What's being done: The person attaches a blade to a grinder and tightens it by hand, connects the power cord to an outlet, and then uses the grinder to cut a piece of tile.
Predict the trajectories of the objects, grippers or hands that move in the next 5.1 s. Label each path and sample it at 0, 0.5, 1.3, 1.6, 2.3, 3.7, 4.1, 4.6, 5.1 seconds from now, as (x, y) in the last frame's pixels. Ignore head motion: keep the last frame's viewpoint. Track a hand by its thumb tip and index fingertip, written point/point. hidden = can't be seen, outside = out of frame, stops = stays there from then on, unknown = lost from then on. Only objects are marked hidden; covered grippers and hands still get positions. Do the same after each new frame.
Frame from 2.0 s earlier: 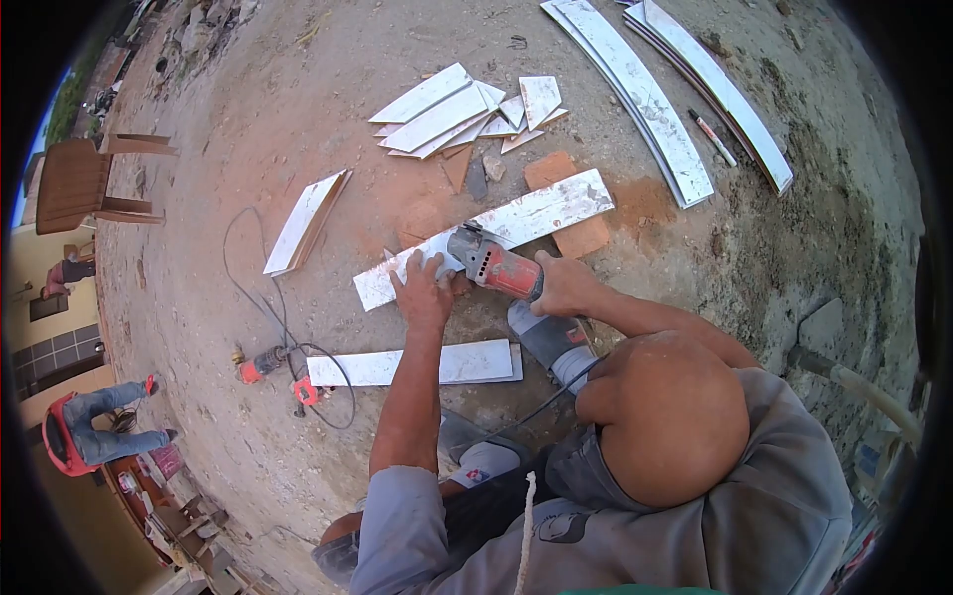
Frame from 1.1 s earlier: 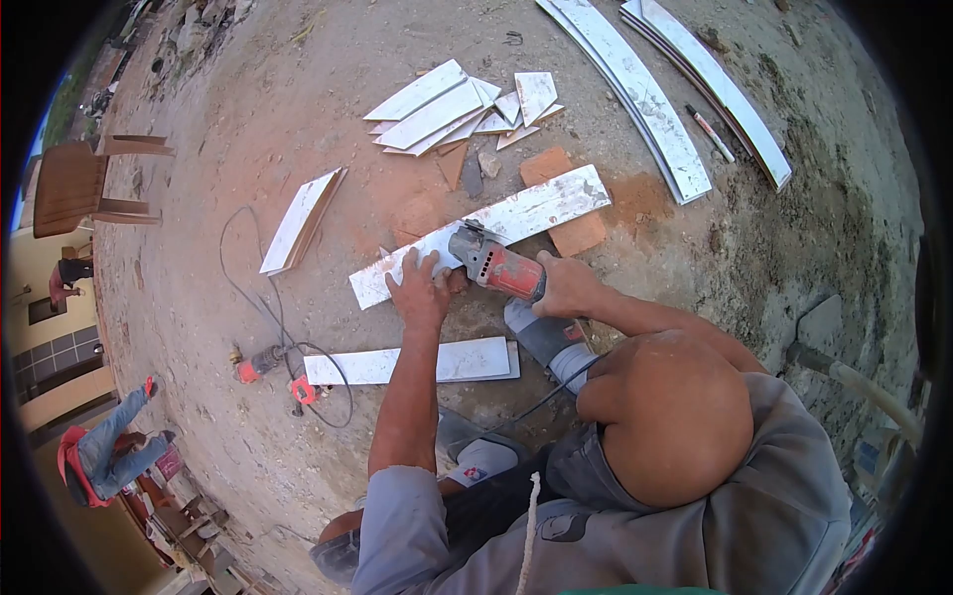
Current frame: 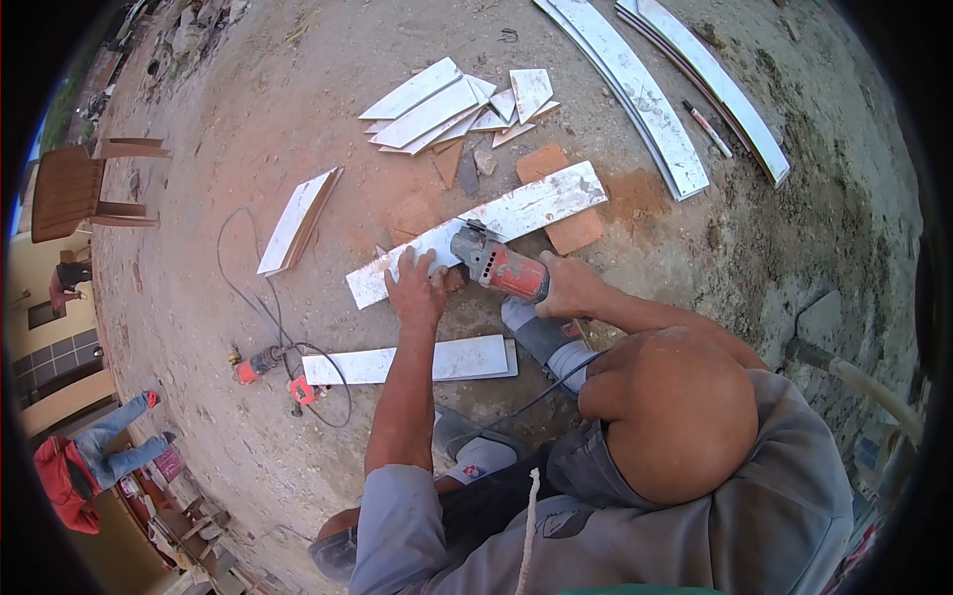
red and grey angle grinder: (500, 265) (499, 264) (510, 270) (515, 271) (515, 272) (532, 279) (536, 282) (541, 284) (530, 276)
right hand: (545, 308)/(551, 272) (544, 307)/(550, 269) (556, 312)/(560, 272) (561, 315)/(559, 260) (562, 317)/(561, 264) (576, 326)/(575, 288) (577, 326)/(579, 287) (579, 330)/(584, 291) (575, 324)/(575, 285)

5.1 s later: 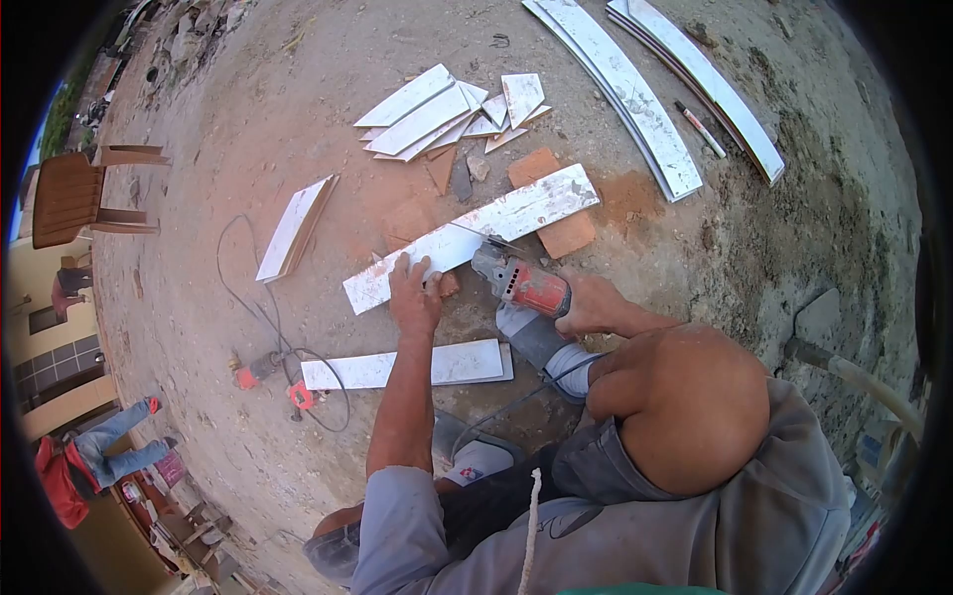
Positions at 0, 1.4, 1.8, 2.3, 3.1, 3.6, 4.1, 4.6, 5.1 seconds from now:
red and grey angle grinder: (523, 280) (513, 274) (509, 272) (478, 254) (558, 118) (564, 119) (580, 132) (556, 147) (536, 152)
long white tile strip: (414, 263) (409, 265) (404, 265) (396, 269) (380, 259) (373, 247) (373, 247) (373, 247) (351, 280)
white tile piece with angled end: hidden hidden hidden hidden (548, 203) (494, 135) (444, 109) (418, 111) (418, 111)
left hand: (436, 276)/(424, 259) (436, 277)/(426, 259) (436, 277)/(425, 259) (437, 277)/(425, 259) (524, 233)/(507, 185) (483, 182)/(449, 161) (430, 142)/(404, 122) (383, 306)/(377, 327) (393, 282)/(399, 280)
right hand: (568, 327)/(567, 288) (561, 317)/(555, 264) (555, 312)/(556, 274) (527, 297)/(528, 257) (559, 188)/(567, 158) (564, 191)/(574, 154) (577, 202)/(588, 165) (556, 213)/(563, 185) (536, 218)/(545, 191)

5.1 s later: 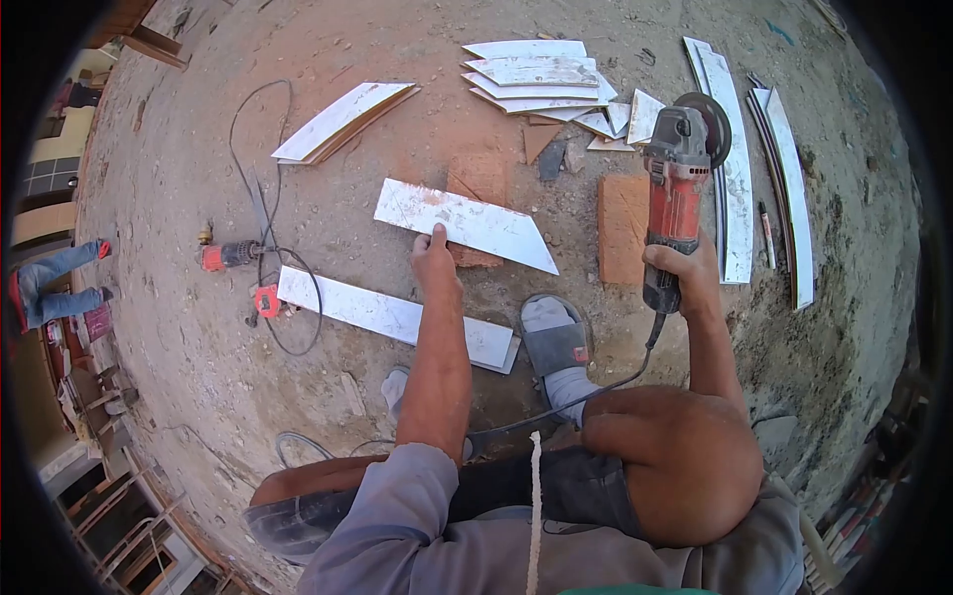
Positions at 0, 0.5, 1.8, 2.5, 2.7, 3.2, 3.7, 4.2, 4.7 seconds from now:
red and grey angle grinder: (677, 193) (686, 194) (604, 206) (527, 224) stops
long white tile strip: (460, 223) (485, 176) (488, 203) (520, 208) (525, 207) (530, 206) (523, 205) (527, 204) (517, 206)
left hand: (438, 227)/(441, 227) (465, 166)/(458, 165) (435, 206)/(425, 203) (436, 211)/(426, 206) (436, 211)/(426, 204) (439, 213)/(397, 199) (440, 214)/(394, 200) (443, 213)/(396, 201) (440, 211)/(421, 211)
right hand: (650, 253)/(660, 230) (658, 251)/(668, 228) (599, 273)/(620, 232) (557, 285)/(570, 249) stops

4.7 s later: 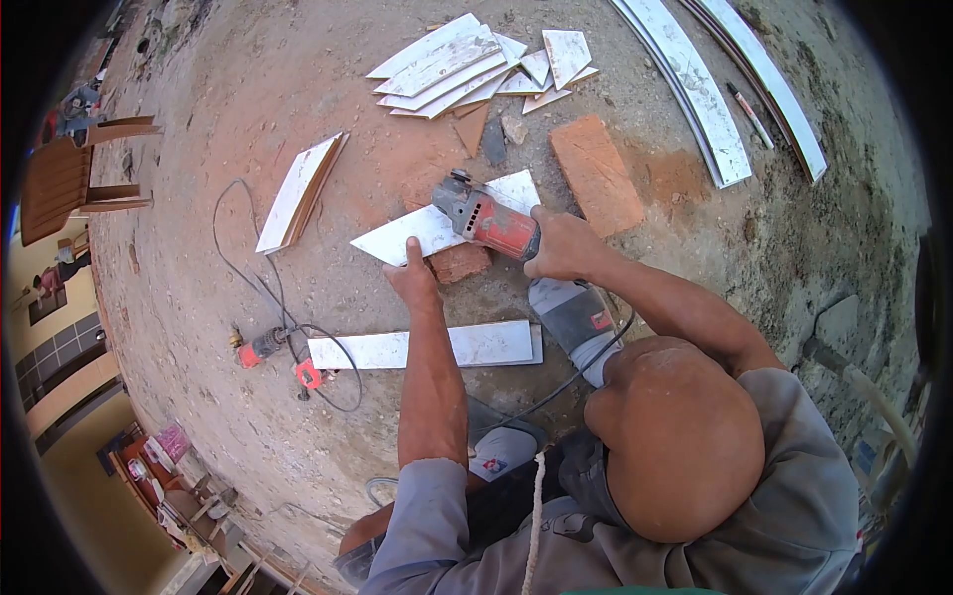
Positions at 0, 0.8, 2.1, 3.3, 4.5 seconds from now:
red and grey angle grinder: (487, 219) (488, 220) (500, 226) (504, 226) (516, 232)
right hand: (537, 267)/(544, 228) (537, 268)/(544, 227) (546, 275)/(550, 231) (550, 280)/(556, 238) (563, 285)/(569, 243)

